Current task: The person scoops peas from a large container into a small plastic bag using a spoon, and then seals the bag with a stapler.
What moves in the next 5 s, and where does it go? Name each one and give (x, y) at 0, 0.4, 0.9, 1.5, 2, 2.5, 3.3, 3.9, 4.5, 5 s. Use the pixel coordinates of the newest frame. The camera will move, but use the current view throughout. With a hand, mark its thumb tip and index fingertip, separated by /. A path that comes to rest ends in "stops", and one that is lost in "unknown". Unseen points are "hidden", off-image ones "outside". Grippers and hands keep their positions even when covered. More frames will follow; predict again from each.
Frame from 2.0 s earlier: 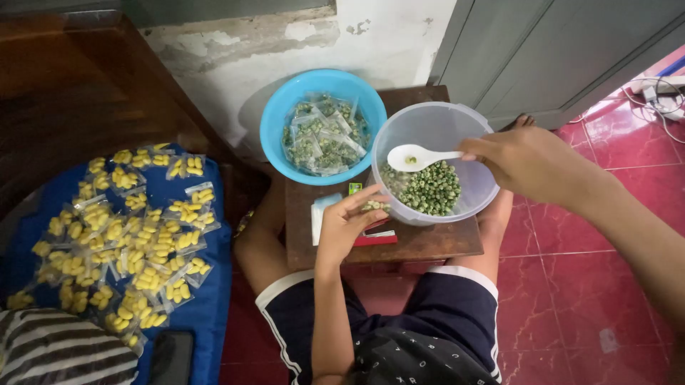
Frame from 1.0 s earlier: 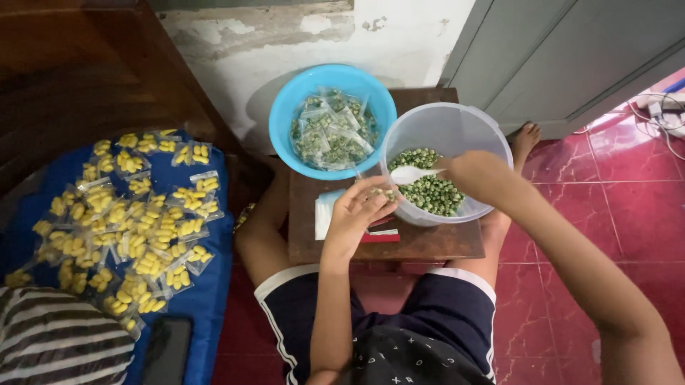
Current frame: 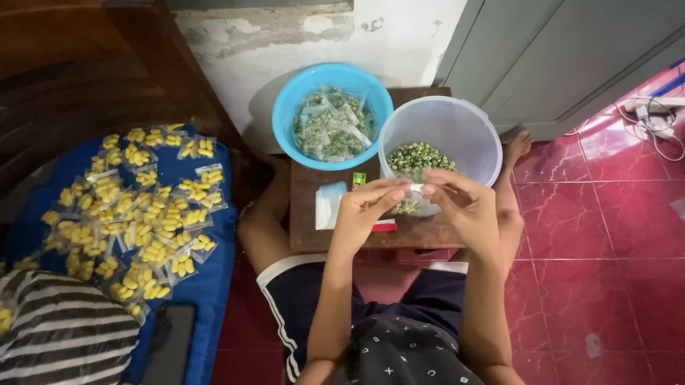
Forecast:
small clear bag of peas: (408, 200) (414, 210) (420, 210) (425, 207) (429, 189) (421, 170) (418, 169) (416, 171) (418, 173) (412, 179)
left hand: (405, 193)/(410, 186) (407, 203)/(407, 183) (417, 207)/(416, 181) (417, 200)/(419, 177) (410, 180)/(417, 160) (401, 161)/(412, 153) (402, 159)/(412, 148) (400, 163)/(408, 149) (408, 167)/(405, 138) (402, 171)/(401, 147)
right hand: (426, 188)/(426, 174) (431, 200)/(426, 198) (446, 201)/(434, 199) (442, 208)/(445, 200) (442, 185)/(448, 175) (436, 171)/(436, 170) (431, 169)/(427, 161) (426, 173)/(428, 162) (427, 176)/(430, 165) (419, 184)/(433, 175)

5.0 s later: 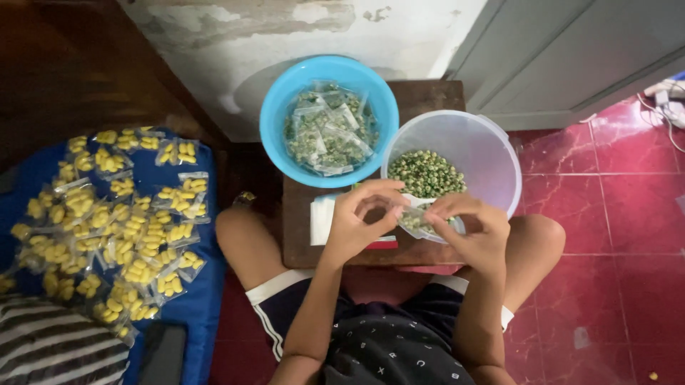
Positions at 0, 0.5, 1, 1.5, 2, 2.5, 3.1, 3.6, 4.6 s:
small clear bag of peas: (415, 218) (381, 236) (363, 213) (366, 214) (371, 213) (418, 231) (422, 243) (432, 258) (415, 292)
red stapler: (380, 243) hidden hidden hidden (413, 289) (477, 240) (479, 244) (493, 253) (464, 268)
left hand: (405, 210)/(404, 182) (380, 237)/(382, 225) (364, 206)/(366, 198) (365, 209)/(367, 201) (368, 213)/(374, 204) (408, 232)/(413, 223) (413, 246)/(429, 237) (430, 257)/(441, 246) (412, 195)/(478, 178)
right hand: (423, 221)/(438, 214) (391, 243)/(406, 232) (346, 244)/(354, 225) (346, 241)/(353, 226) (475, 300)/(406, 284) (528, 243)/(481, 226) (527, 245)/(477, 229) (555, 238)/(491, 251) (514, 218)/(452, 269)

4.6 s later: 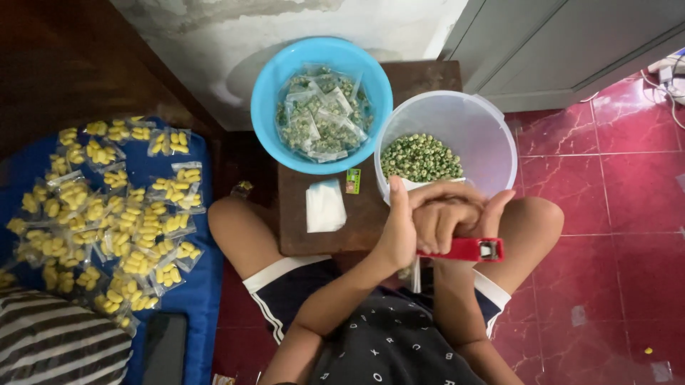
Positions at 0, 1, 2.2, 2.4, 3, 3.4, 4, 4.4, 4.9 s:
small clear bag of peas: (411, 274) (417, 246) (411, 230) (410, 229) (412, 224) (413, 224) (412, 234) (398, 240) (378, 240)
red stapler: (460, 249) (483, 226) (494, 224) (483, 226) (478, 232) (478, 235) (476, 255) (461, 275) (437, 269)
left hand: (405, 174)/(474, 155) (416, 243)/(407, 203) (408, 240)/(399, 207) (409, 238)/(400, 206) (414, 237)/(402, 204) (416, 237)/(402, 205) (428, 262)/(416, 210) (427, 265)/(422, 214) (394, 261)/(393, 226)
right hand: (511, 196)/(448, 250) (531, 186)/(480, 229) (529, 187)/(503, 216) (516, 190)/(491, 221) (509, 192)/(484, 226) (510, 193)/(485, 234) (518, 227)/(477, 261) (456, 291)/(445, 290) (469, 221)/(418, 274)

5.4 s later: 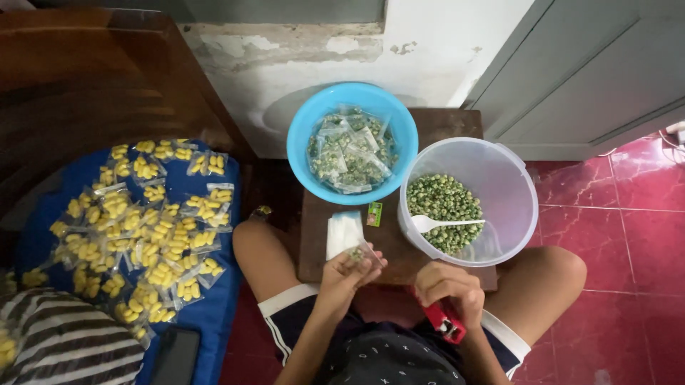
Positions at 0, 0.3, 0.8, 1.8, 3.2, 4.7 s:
small clear bag of peas: (361, 257) (363, 230) (368, 228) (347, 207) hidden hidden
red stapler: (439, 313) (417, 286) (391, 267) (402, 269) stops
left hand: (369, 262)/(371, 246) (356, 229)/(368, 220) (369, 229)/(379, 224) (334, 200)/(351, 195) (348, 157)/(353, 148) (348, 158)/(351, 137)
right hand: (471, 293)/(423, 308) (410, 261)/(413, 277) (386, 246)/(390, 257) (411, 249)/(419, 238) (417, 250)/(417, 237) (420, 250)/(418, 237)

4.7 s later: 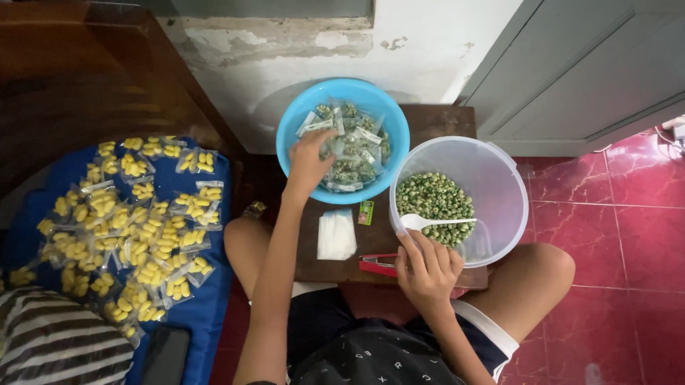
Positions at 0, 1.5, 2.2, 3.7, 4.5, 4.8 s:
empty small clear plastic bag: hidden (342, 233) (343, 234) (401, 266) (397, 257) (405, 266)
left hand: (334, 152)/(337, 131) (347, 240)/(346, 241) (339, 239)/(344, 235) (385, 268)/(389, 249) (373, 254)/(380, 252) (384, 263)/(384, 254)
right hand: (403, 245)/(401, 233) (401, 251)/(402, 235) (400, 256)/(402, 235) (416, 270)/(424, 262) (424, 270)/(415, 264) (430, 271)/(414, 266)

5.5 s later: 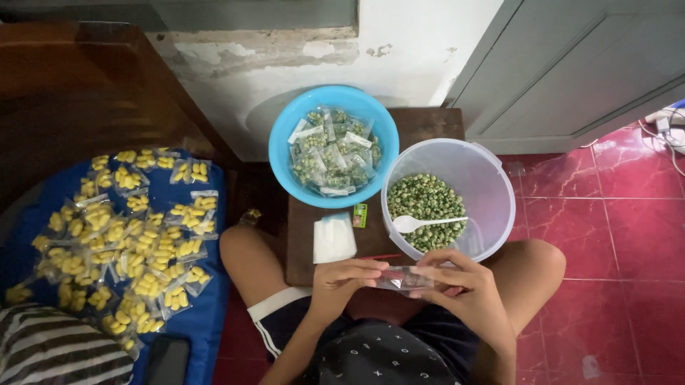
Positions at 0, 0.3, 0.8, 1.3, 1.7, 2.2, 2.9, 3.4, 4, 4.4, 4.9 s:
white plastic spoon: (424, 222) (424, 222) (424, 222) (424, 222) (424, 222) (424, 222) (424, 222) (424, 222) (424, 222) (424, 226) (422, 206)
empty small clear plastic bag: (402, 279) (400, 282) (388, 285) (398, 293) (388, 293) (394, 302) (397, 299) (392, 291) (386, 277) (382, 276) (358, 265)
left hand: (375, 279)/(378, 275) (379, 279)/(384, 276) (355, 280)/(359, 252) (374, 293)/(380, 283) (368, 298)/(372, 259) (389, 299)/(396, 280) (386, 295)/(393, 281) (379, 298)/(384, 279) (368, 273)/(373, 264) (366, 275)/(371, 255) (342, 270)/(345, 250)
right hand: (415, 296)/(411, 270) (409, 296)/(408, 275) (411, 302)/(407, 276) (420, 308)/(412, 282) (411, 307)/(402, 284) (407, 307)/(397, 286) (411, 305)/(401, 287) (409, 296)/(399, 279) (448, 239)/(437, 221) (439, 230)/(440, 220) (429, 215)/(438, 213)

